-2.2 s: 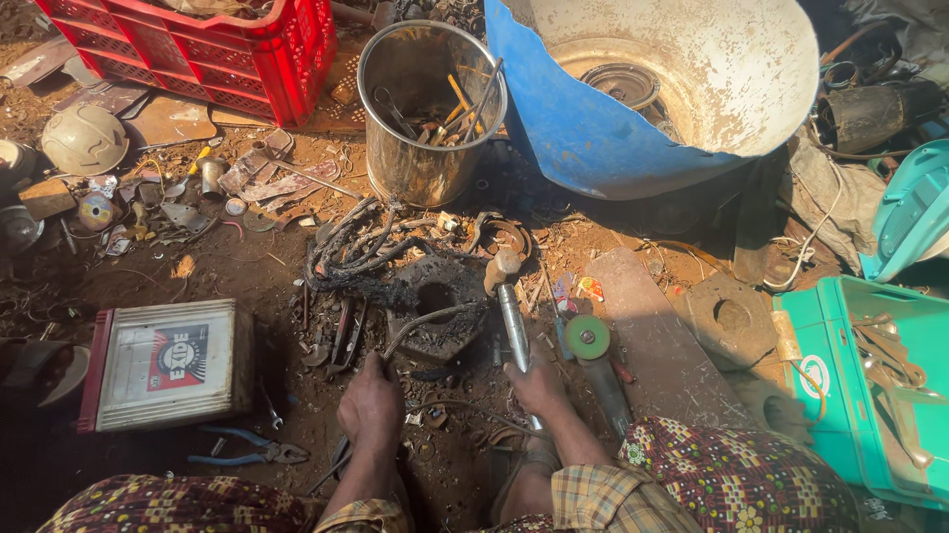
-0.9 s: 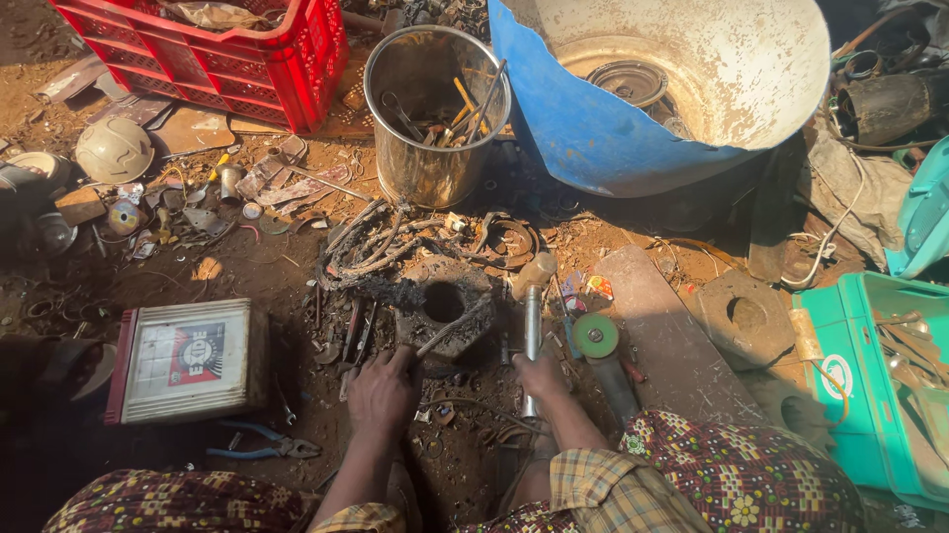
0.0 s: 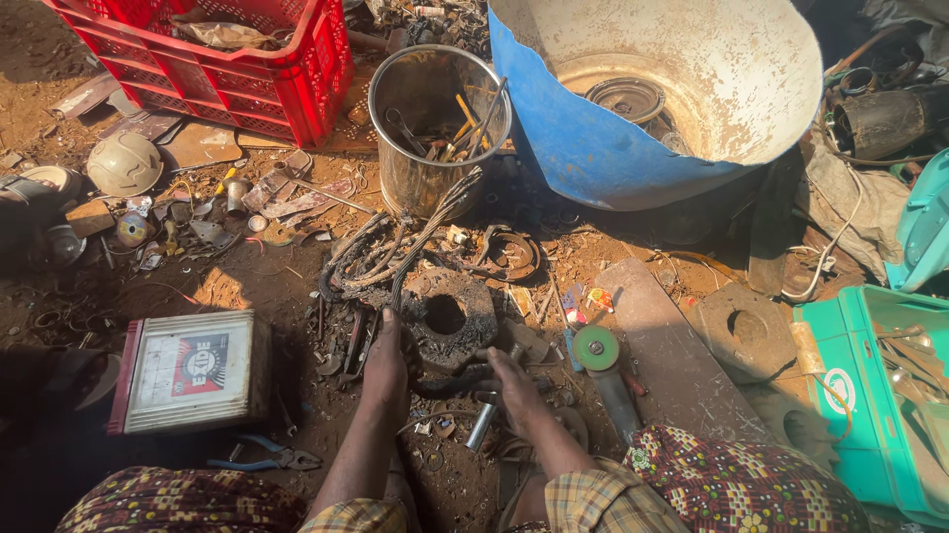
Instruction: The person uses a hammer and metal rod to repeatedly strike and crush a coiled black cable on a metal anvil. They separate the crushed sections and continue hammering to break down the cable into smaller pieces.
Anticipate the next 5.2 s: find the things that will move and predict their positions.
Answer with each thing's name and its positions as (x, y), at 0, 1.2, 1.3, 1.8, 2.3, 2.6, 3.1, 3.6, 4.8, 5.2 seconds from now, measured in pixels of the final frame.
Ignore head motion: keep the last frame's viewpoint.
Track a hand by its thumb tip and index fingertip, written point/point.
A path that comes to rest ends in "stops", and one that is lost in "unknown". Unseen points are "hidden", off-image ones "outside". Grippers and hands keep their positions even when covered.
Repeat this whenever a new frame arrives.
steel-handled hammer: (494, 403) (489, 345) (488, 338) (484, 284) (639, 102) (447, 302) (499, 132) (407, 193) (430, 329) (353, 154)
black twisted cable piece: (406, 266) (408, 330) (410, 335) (415, 363) (423, 379) (419, 378) (421, 372) (425, 373) stops
left hand: (388, 314)/(401, 350) (382, 281)/(393, 310) (377, 282)/(392, 307) (344, 325)/(358, 331) (343, 342)/(364, 352) (344, 339)/(360, 351) (344, 338)/(351, 357) (346, 339)/(351, 358) (349, 337)/(356, 350) (353, 337)/(352, 358)
right hand: (490, 355)/(489, 352) (480, 398)/(503, 391) (479, 395)/(498, 391) (498, 348)/(504, 354) (676, 117)/(689, 90) (492, 348)/(506, 338) (583, 212)/(605, 212) (509, 306)/(520, 301) (487, 382)/(508, 366) (550, 264)/(565, 257)

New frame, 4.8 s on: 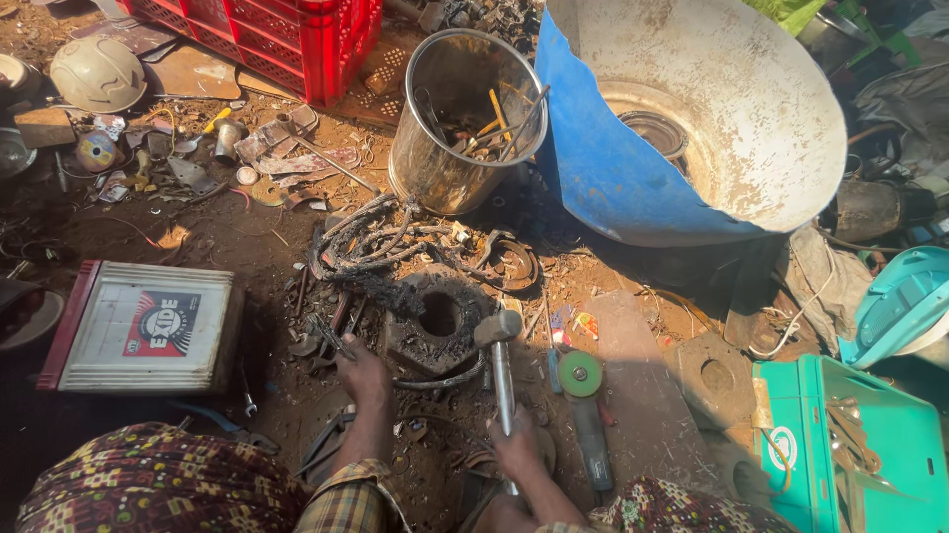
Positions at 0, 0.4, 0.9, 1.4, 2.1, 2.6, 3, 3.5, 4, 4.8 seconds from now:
steel-handled hammer: (503, 382) (664, 265) (501, 352) (548, 363) (497, 379) (439, 396) stops
black twisted cable piece: (423, 385) (421, 389) (421, 391) (420, 389) (429, 392) (555, 436) (535, 434) (534, 419) (521, 412) (450, 441)
left hand: (345, 337)/(345, 349) (349, 338)/(338, 357) (348, 339)/(342, 355) (349, 335)/(339, 354) (422, 306)/(426, 318) (503, 329)/(499, 334) (571, 496)/(547, 480) (507, 416)/(507, 417) (508, 407)/(506, 409) (387, 314)/(390, 349)
right hand: (484, 408)/(505, 393) (595, 313)/(609, 308) (491, 398)/(511, 379) (510, 383)/(543, 366) (484, 420)/(503, 414) (537, 348)/(523, 349) (532, 351)/(536, 371) (519, 356)/(519, 357) (505, 361)/(519, 357) (514, 371)/(517, 353)

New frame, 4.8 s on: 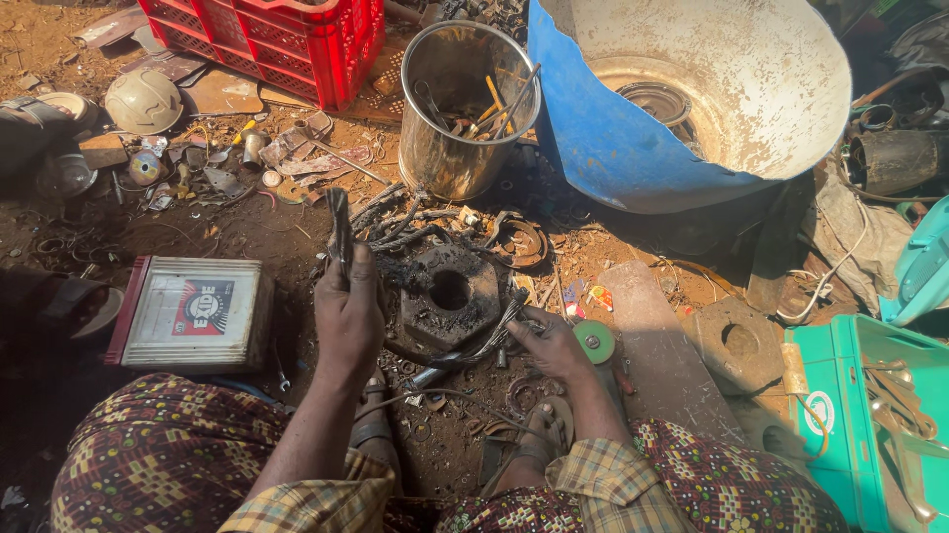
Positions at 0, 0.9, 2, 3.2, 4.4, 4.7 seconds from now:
black twisted cable piece: (423, 360) (417, 348) (451, 305) (667, 105) stops
tangled bundle of burnt cables: (393, 237) (393, 237) (393, 237) (393, 237) (455, 314) (460, 308)
left hand: (364, 252)/(373, 287) (315, 236)/(335, 263) (338, 250)/(360, 253) (336, 160)/(307, 138) (453, 286)/(441, 299) (449, 281)/(437, 290)
right hand: (510, 324)/(519, 312) (485, 329)/(493, 344) (557, 276)/(545, 282) (416, 284)/(433, 245) (499, 372)/(503, 348) (540, 355)/(543, 317)

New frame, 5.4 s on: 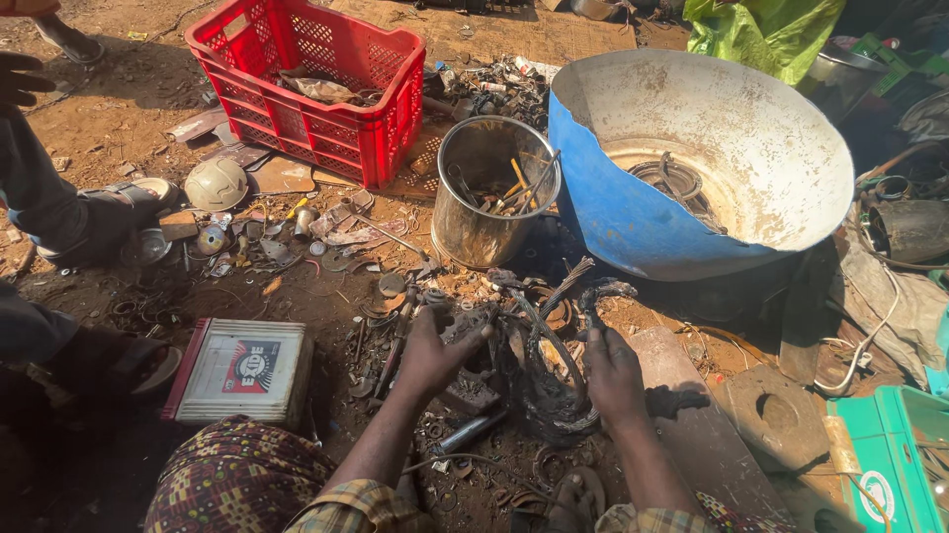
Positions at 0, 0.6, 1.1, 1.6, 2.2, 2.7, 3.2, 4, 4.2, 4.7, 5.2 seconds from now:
steel-handled hammer: (477, 428) (477, 428) (477, 428) (477, 428) (477, 428) (477, 428) (505, 406) (496, 419) (495, 419) (495, 424) (519, 423)
tangled bundle of burnt cables: (546, 363) (541, 358) (527, 360) (512, 325) (437, 321) (359, 313) stops
black twisted cable piece: hidden hidden hidden hidden (596, 340) (538, 418) (462, 339) (445, 311) (443, 310) (453, 301) (439, 310)
left hand: (485, 334)/(445, 311) (532, 359)/(489, 322) (554, 393)/(544, 336) (524, 361)/(514, 348) (434, 302)/(416, 309) (501, 327)/(498, 329) (468, 411)/(475, 397) (446, 375)/(420, 357) (448, 363)/(445, 369) (462, 341)/(443, 333) (430, 321)/(443, 343)
right hand: (592, 332)/(577, 343) (607, 326)/(587, 332) (566, 328)/(556, 339) (549, 350)/(548, 338) (588, 357)/(587, 358) (591, 357)/(570, 353) (528, 413)/(540, 414) (492, 413)/(521, 403) (485, 419)/(500, 414) (468, 420)/(516, 419) (497, 414)/(518, 421)

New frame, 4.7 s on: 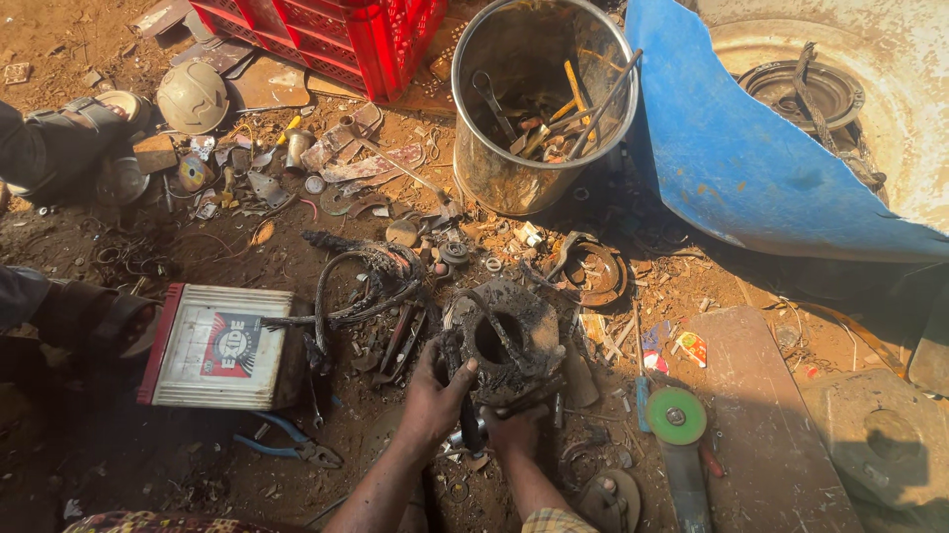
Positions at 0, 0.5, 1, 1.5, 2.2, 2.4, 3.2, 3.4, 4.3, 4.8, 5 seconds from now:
steel-handled hammer: (516, 403) (543, 407) (642, 375) (536, 465) (592, 428) (583, 408) (574, 405) (837, 493) (700, 472) (647, 391) (594, 438)
black twisted cable piece: (464, 301) (444, 313) (435, 325) (440, 333) (451, 329) (445, 331) (441, 334) (443, 333) (456, 339) (470, 336) (467, 337)
left hand: (472, 362)/(449, 339) (432, 331)/(449, 358) (424, 339)/(444, 365) (431, 353)/(443, 340) (442, 357)/(463, 353) (434, 361)/(435, 340) (435, 366)/(447, 350) (427, 365)/(461, 356) (441, 370)/(459, 389) (448, 376)/(455, 363) (446, 377)/(454, 363)
right hand: (484, 411)/(541, 410) (518, 410)/(543, 415) (610, 380)/(618, 374) (530, 438)/(551, 410) (557, 413)/(581, 394) (559, 425)/(579, 418) (558, 425)/(573, 419) (674, 409)/(697, 407) (599, 412)/(618, 413) (588, 411)/(604, 401) (563, 435)/(595, 413)

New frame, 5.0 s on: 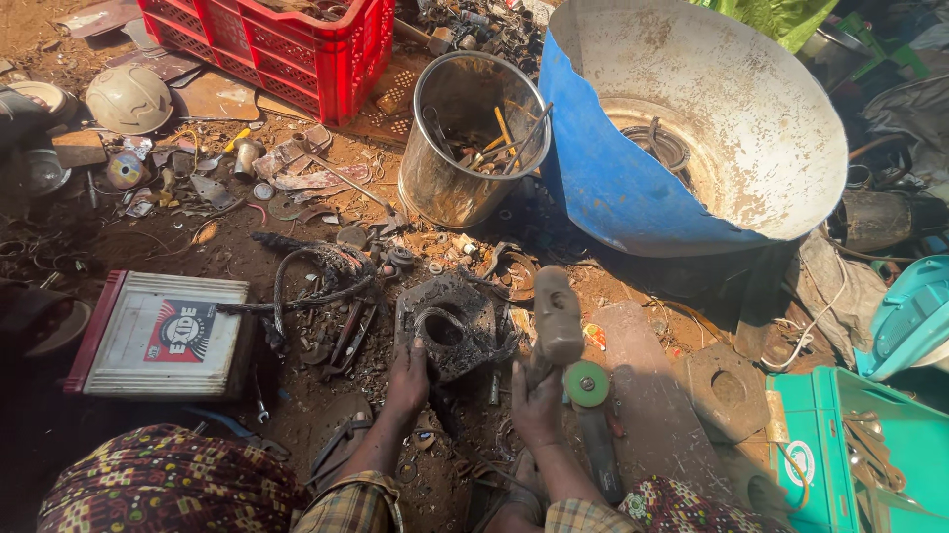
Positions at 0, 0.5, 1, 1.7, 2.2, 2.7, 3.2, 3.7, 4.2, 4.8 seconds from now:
steel-handled hammer: (546, 352) (579, 322) (522, 353) (490, 393) (453, 433) (428, 457) (423, 481) (423, 481) (416, 458) (426, 434)
black twisted cable piece: (432, 311) (424, 307) (430, 316) (427, 308) (444, 300) (483, 324) (499, 342) (476, 335) (398, 301) (423, 296)
left hand: (417, 341)/(417, 336) (416, 336)/(403, 321) (422, 340)/(399, 328) (404, 333)/(383, 328) (418, 305)/(407, 292) (472, 325)/(478, 303) (475, 346)/(478, 327) (469, 364)/(482, 367) (396, 348)/(411, 363) (422, 356)/(424, 365)
right hand: (518, 368)/(540, 351) (538, 360)/(550, 352) (503, 383)/(514, 381) (483, 424)/(496, 414) (488, 462)/(487, 446) (433, 496)/(447, 468) (511, 357)/(536, 324) (501, 334)/(489, 324) (420, 487)/(441, 465) (420, 461)/(433, 444)

